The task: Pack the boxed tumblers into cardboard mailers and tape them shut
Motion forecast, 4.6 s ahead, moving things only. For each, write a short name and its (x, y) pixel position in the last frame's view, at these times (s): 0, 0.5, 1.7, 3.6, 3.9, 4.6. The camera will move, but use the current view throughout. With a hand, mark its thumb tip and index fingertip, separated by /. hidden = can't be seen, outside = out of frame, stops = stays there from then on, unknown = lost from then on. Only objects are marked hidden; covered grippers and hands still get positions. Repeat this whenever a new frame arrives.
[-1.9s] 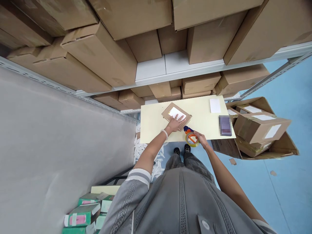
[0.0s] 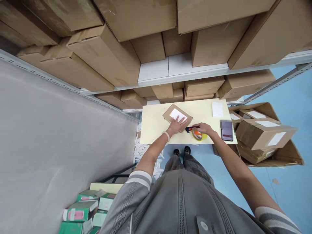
brown cardboard mailer with white label: (177, 118) (178, 118) (179, 116) (179, 118) (176, 119) (183, 124)
orange and blue tape dispenser: (196, 133) (188, 149) (204, 128) stops
left hand: (181, 133)/(187, 122) (185, 130)/(189, 118) (182, 125)/(189, 118) (165, 119)/(167, 116) (161, 121)/(163, 116) (162, 126)/(164, 122)
right hand: (192, 129)/(192, 128) (185, 142)/(185, 143) (203, 134)/(208, 127) (190, 119)/(186, 118) (188, 119)/(185, 119) unknown

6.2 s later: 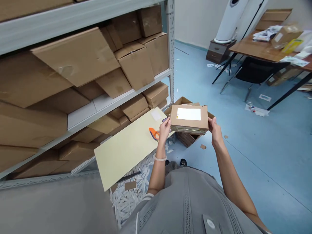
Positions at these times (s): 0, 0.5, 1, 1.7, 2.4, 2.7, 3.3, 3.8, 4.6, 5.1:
brown cardboard mailer with white label: (189, 118) (186, 104) (180, 98) (177, 106) stops
left hand: (171, 120)/(171, 117) (170, 102)/(170, 99) (166, 95)/(164, 94) (165, 93)/(161, 93) (154, 103)/(154, 102) (139, 119)/(139, 118) (118, 217)/(107, 219) outside unknown

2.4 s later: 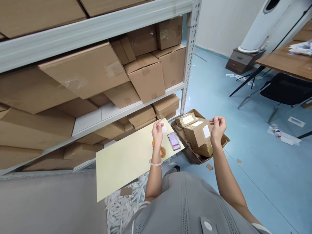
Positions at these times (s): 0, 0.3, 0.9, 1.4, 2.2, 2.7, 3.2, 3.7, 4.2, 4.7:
left hand: (160, 123)/(160, 121) (140, 142)/(141, 138) outside unknown
right hand: (216, 117)/(214, 119) (190, 119)/(187, 119) (144, 162)/(139, 154) outside unknown

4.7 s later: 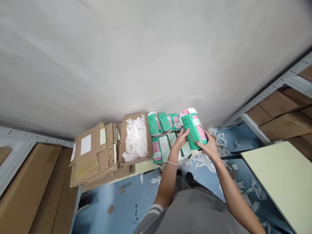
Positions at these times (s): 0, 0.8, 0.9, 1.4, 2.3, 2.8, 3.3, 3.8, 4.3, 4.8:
green tumbler box with pink picture: (194, 129) outside outside outside outside outside outside outside outside outside
left hand: (189, 129)/(190, 124) outside outside outside outside outside outside outside outside outside
right hand: (196, 141)/(201, 130) outside outside outside outside outside outside outside outside outside

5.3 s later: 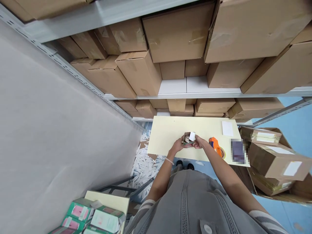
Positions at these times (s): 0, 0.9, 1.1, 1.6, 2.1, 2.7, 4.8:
green tumbler box with pink picture: (188, 140) (190, 141) (191, 141) (191, 142) (191, 142) (190, 141) (170, 131)
pink tumbler with steel lid and strap: (187, 139) (190, 140) (191, 140) (191, 140) (191, 140) (191, 140) (203, 135)
left hand: (189, 147)/(187, 136) (190, 147)/(187, 138) (190, 147)/(187, 137) (191, 147)/(188, 138) (194, 149)/(189, 135) (194, 147)/(189, 135) (182, 147)/(173, 133)
right hand: (192, 134)/(190, 140) (193, 139)/(194, 135) (200, 136)/(195, 138) (200, 135)/(199, 133) (196, 138)/(195, 136) (197, 140)/(195, 140) (219, 124)/(220, 126)

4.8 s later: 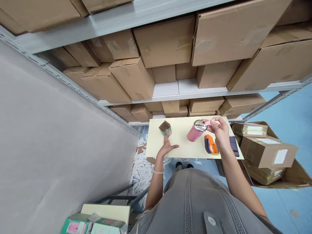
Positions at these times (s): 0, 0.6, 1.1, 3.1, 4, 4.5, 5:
pink tumbler with steel lid and strap: (196, 131) (192, 126) (193, 124) (190, 124) (190, 128) (192, 139) (190, 140)
left hand: (179, 145)/(169, 133) (190, 126)/(194, 123) (196, 125)/(194, 118) (184, 120)/(186, 120) (189, 124)/(187, 119) (197, 146)/(190, 132) (191, 145)/(186, 136)
right hand: (210, 119)/(211, 121) (203, 132)/(198, 126) (205, 137)/(195, 130) (197, 144)/(201, 130) (188, 149)/(203, 130) (192, 141)/(200, 125) (186, 144)/(189, 135)

